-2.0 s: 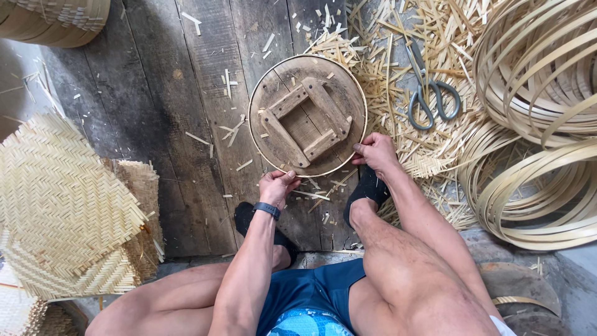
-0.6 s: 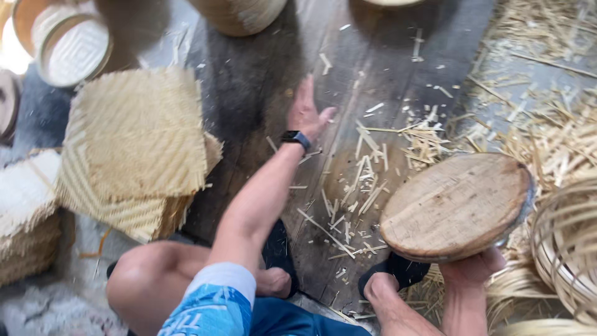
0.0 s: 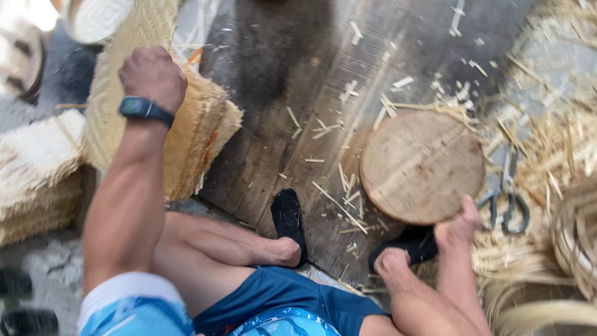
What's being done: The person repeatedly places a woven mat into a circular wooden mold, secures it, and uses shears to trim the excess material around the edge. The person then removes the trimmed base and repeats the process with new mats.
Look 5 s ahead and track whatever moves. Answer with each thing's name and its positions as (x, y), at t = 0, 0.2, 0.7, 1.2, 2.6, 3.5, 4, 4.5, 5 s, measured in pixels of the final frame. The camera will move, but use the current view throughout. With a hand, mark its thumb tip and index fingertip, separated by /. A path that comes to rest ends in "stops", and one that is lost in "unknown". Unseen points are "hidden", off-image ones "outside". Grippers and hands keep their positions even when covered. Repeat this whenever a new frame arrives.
round wooden mold: (423, 168) (406, 147) hidden hidden hidden hidden hidden hidden hidden
woven bamboo mat: (142, 42) (319, 72) (399, 146) (396, 142) (375, 129) (414, 147) stops
thin bamboo hoop: hidden hidden hidden hidden outside outside outside (519, 251) (491, 283)
left hand: (172, 64)/(171, 70) (305, 132)/(315, 117) (356, 168)/(348, 134) (341, 132)/(332, 126) (333, 122)/(322, 115) (364, 98)/(341, 65) outside (479, 134)/(448, 163) (500, 163)/(460, 183)
right hand: (465, 195)/(454, 181) (436, 194)/(427, 188) (437, 189)/(442, 185) (378, 180)/(399, 151) outside outside outside outside (566, 201)/outside

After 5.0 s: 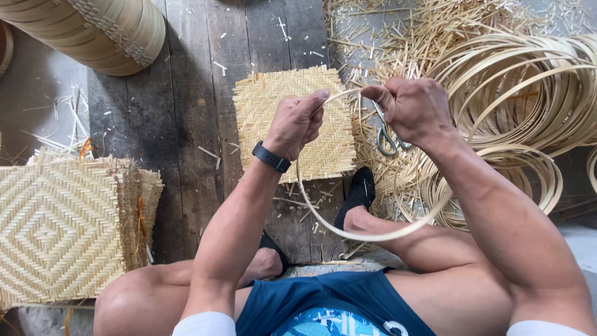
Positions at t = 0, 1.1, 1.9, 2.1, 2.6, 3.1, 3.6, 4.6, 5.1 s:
woven bamboo mat: (294, 124) (294, 124) (294, 124) (294, 124) (294, 124) (294, 124) (294, 124) (291, 127) (281, 149)
thin bamboo hoop: (375, 164) (328, 153) (323, 117) (302, 116) (288, 139) (288, 138) (269, 144) (294, 144) (286, 163)
left hand: (324, 91)/(315, 115) (269, 96)/(270, 111) (235, 108)/(250, 123) (222, 112)/(239, 115) (240, 156)/(232, 143) (241, 152)/(233, 139) (229, 159)/(225, 154) (277, 100)/(277, 98) (273, 113)/(272, 122)
right hand: (367, 93)/(398, 106) (377, 94)/(362, 92) (399, 80)/(392, 105) (366, 106)/(367, 106) (330, 136)/(332, 118) (334, 135)/(334, 128) (316, 137)/(320, 133) (275, 198)/(272, 164) (282, 111)/(283, 114)

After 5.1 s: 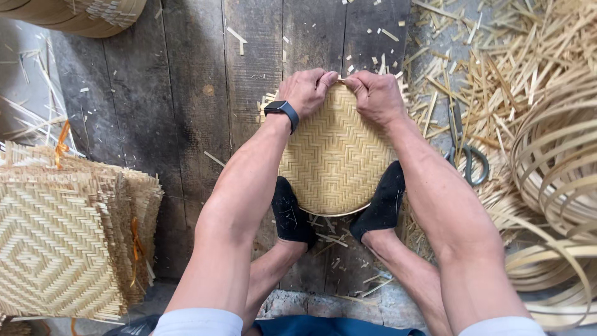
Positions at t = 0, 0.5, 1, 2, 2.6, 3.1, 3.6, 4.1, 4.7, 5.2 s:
round wooden mold: hidden hidden hidden hidden hidden (344, 141) (354, 150) (345, 156) (345, 137) (344, 141)
large metal shears: (462, 149) (462, 149) (462, 149) (462, 149) (462, 149) (462, 149) (462, 149) (462, 149) (463, 146) (418, 143)
woven bamboo mat: (336, 145) (343, 144) (339, 154) (352, 119) (328, 123) (343, 141) (354, 150) (345, 156) (345, 137) (344, 141)
thin bamboo hoop: (336, 147) (342, 144) (338, 153) (351, 122) (327, 125) (343, 141) (354, 150) (345, 156) (345, 137) (344, 141)
left hand: (333, 75)/(327, 84) (337, 72)/(334, 78) (292, 70)/(281, 51) (248, 115)/(243, 115) (256, 112)/(269, 109) (251, 122)/(281, 119) (335, 162)/(294, 143) (330, 161)/(297, 136) (374, 162)/(368, 118) (369, 169)/(375, 124)
right hand: (349, 80)/(347, 81) (393, 86)/(388, 112) (301, 72)/(310, 76) (548, 217)/(554, 205) (417, 104)/(388, 112) (429, 120)/(404, 116) (356, 143)/(361, 104) (420, 135)/(425, 122) (437, 169)/(446, 171) (422, 151)/(435, 155)

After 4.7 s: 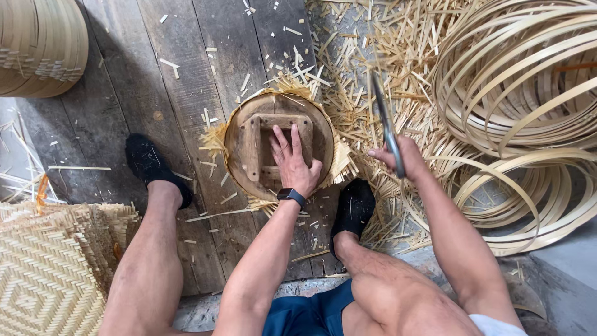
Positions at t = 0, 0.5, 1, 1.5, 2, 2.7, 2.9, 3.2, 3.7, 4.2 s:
round wooden mold: (280, 146) (279, 149) (281, 147) (280, 152) (279, 153) (281, 154) (278, 154) (280, 156) (277, 160) (279, 161)
large metal shears: (387, 126) (354, 136) (363, 125) (368, 118) (349, 126) (329, 114) (345, 122) (332, 118) (328, 121) (334, 123)
woven bamboo mat: (280, 146) (279, 149) (281, 148) (280, 153) (279, 153) (281, 154) (278, 154) (280, 156) (277, 160) (279, 161)
thin bamboo hoop: (280, 146) (279, 149) (281, 147) (280, 152) (279, 153) (281, 154) (278, 154) (280, 156) (277, 160) (279, 161)
left hand: (315, 161)/(290, 124) (313, 168)/(297, 127) (305, 178)/(307, 137) (292, 190)/(307, 158) (310, 169)/(286, 142) (312, 182)/(294, 146) (304, 192)/(296, 152) (302, 192)/(298, 155) (313, 158)/(270, 137) (312, 175)/(284, 138)
right hand: (374, 152)/(387, 153) (362, 142)/(376, 142) (364, 128)/(378, 126) (372, 127)/(387, 121) (362, 129)/(373, 126) (350, 125)/(355, 115) (360, 127)/(368, 124) (345, 120)/(356, 117) (349, 127)/(355, 120) (356, 124)/(359, 123)

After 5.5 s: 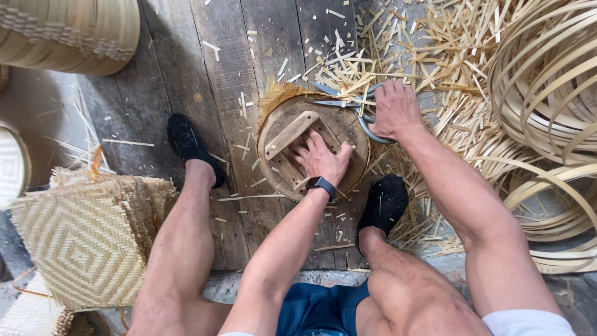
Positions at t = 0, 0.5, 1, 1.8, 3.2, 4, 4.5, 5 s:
round wooden mold: (313, 147) (317, 150) (322, 153) (318, 152) (323, 156) (325, 158) (331, 140) (334, 139)
large metal shears: (361, 105) (366, 107) (370, 109) (385, 107) (440, 101) stops
woven bamboo mat: (313, 146) (317, 148) (322, 152) (318, 152) (323, 156) (325, 158) (331, 140) (334, 139)
thin bamboo hoop: (313, 147) (317, 150) (322, 153) (318, 152) (323, 155) (325, 159) (332, 139) (336, 137)
left hand: (347, 144)/(310, 131) (350, 162)/(323, 132) (348, 182)/(333, 142) (323, 195)/(336, 154) (347, 108)/(341, 105) (275, 145)/(276, 145) (316, 194)/(310, 192) (310, 187)/(305, 187)
right hand: (376, 115)/(390, 102) (381, 108)/(395, 105) (388, 112)/(399, 113) (394, 116)/(408, 105) (370, 148)/(375, 146) (371, 162)/(377, 161) (382, 159)/(387, 156) (369, 155)/(377, 147)

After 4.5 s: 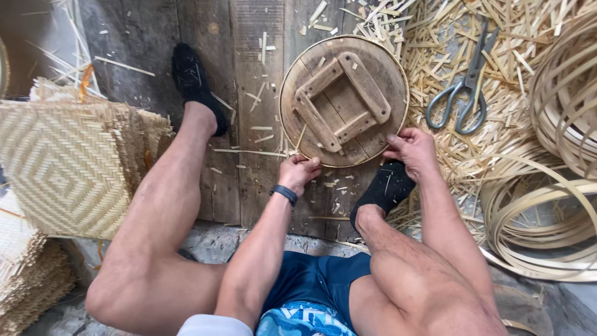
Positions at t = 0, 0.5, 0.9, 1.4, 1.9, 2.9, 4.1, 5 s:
round wooden mold: (344, 101) (349, 99) (336, 89) (472, 121) (392, 124) (331, 96) hidden (311, 106)
woven bamboo mat: (344, 101) (349, 99) (313, 88) (300, 91) hidden hidden hidden hidden
thin bamboo hoop: (344, 101) (349, 99) (323, 85) (301, 90) hidden hidden hidden hidden
diamond-patterned woven bamboo mat: (58, 170) (58, 170) (58, 170) (58, 170) (58, 170) (33, 170) (323, 109) (339, 126)
left hand: (313, 156)/(307, 153) (310, 148)/(305, 146) (301, 147)/(288, 128) (286, 141)/(292, 138) (233, 73)/(226, 31) (91, 157)/(91, 155) (267, 114)/(256, 106) (331, 171)/(328, 167)
right hand: (392, 132)/(397, 130) (386, 123)/(397, 117) (332, 118)/(337, 96) (486, 157)/(482, 128) (440, 129)/(413, 92) (372, 139)/(361, 135) (388, 121)/(393, 117) (324, 145)/(327, 120)

